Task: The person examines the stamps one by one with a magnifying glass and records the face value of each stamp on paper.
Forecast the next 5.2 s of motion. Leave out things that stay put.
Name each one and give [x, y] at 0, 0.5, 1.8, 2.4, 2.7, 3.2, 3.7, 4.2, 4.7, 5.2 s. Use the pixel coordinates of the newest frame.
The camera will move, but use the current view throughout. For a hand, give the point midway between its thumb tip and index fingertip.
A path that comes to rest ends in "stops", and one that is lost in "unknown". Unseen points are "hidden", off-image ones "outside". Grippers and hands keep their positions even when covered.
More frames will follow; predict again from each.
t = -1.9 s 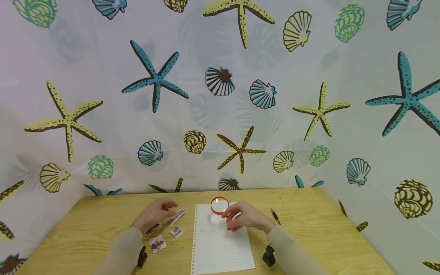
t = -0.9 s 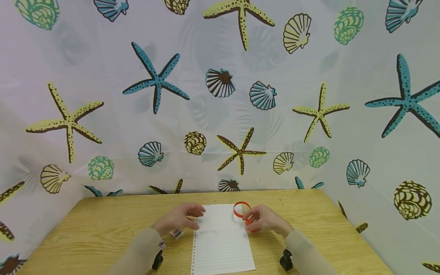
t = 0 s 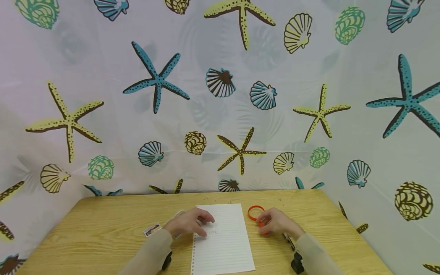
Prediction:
black and clear pen: [288, 239] [288, 239] [288, 239] [284, 233] [283, 233] [282, 230] [281, 226] [275, 226] [268, 224] [256, 222]
right hand: [242, 218] [244, 220] [257, 215] [259, 219] [259, 220] [260, 216] [258, 211] [253, 212] [246, 209] [242, 208]

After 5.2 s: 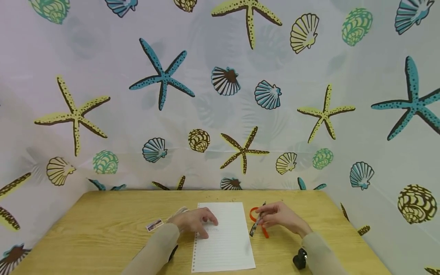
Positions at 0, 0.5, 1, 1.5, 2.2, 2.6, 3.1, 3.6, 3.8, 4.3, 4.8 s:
black and clear pen: [258, 220] [257, 217] [253, 211] [245, 210] [242, 212] [242, 213] [241, 214] [241, 214] [241, 215] [242, 214] [245, 214]
right hand: [244, 207] [235, 209] [230, 205] [219, 203] [216, 212] [217, 214] stops

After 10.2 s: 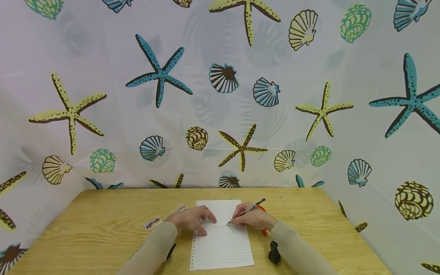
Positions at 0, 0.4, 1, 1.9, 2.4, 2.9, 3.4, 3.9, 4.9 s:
right hand: [221, 212] [221, 212] [220, 213] [221, 213] [221, 213] [221, 213] [222, 213] [222, 213] [221, 203]

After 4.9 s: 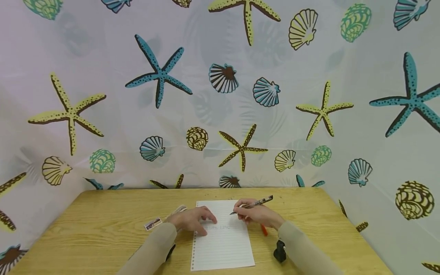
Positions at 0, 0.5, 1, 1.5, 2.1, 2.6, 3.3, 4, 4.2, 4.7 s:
black and clear pen: [252, 205] [253, 207] [251, 209] [247, 222] [257, 222] [273, 218] [283, 223] [282, 226] stops
right hand: [221, 203] [224, 202] [226, 200] [228, 198] [235, 201] [249, 197] [258, 202] [257, 205] stops

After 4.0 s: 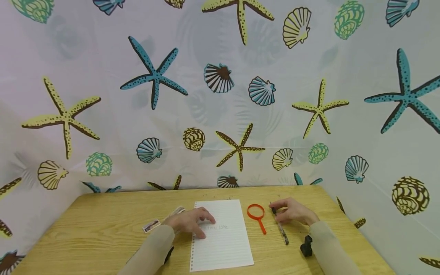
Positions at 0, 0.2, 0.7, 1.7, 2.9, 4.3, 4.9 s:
left hand: [200, 221] [200, 221] [200, 221] [200, 216] [177, 206] [148, 213] [144, 214]
right hand: [256, 204] [254, 205] [254, 206] [252, 208] [244, 215] stops

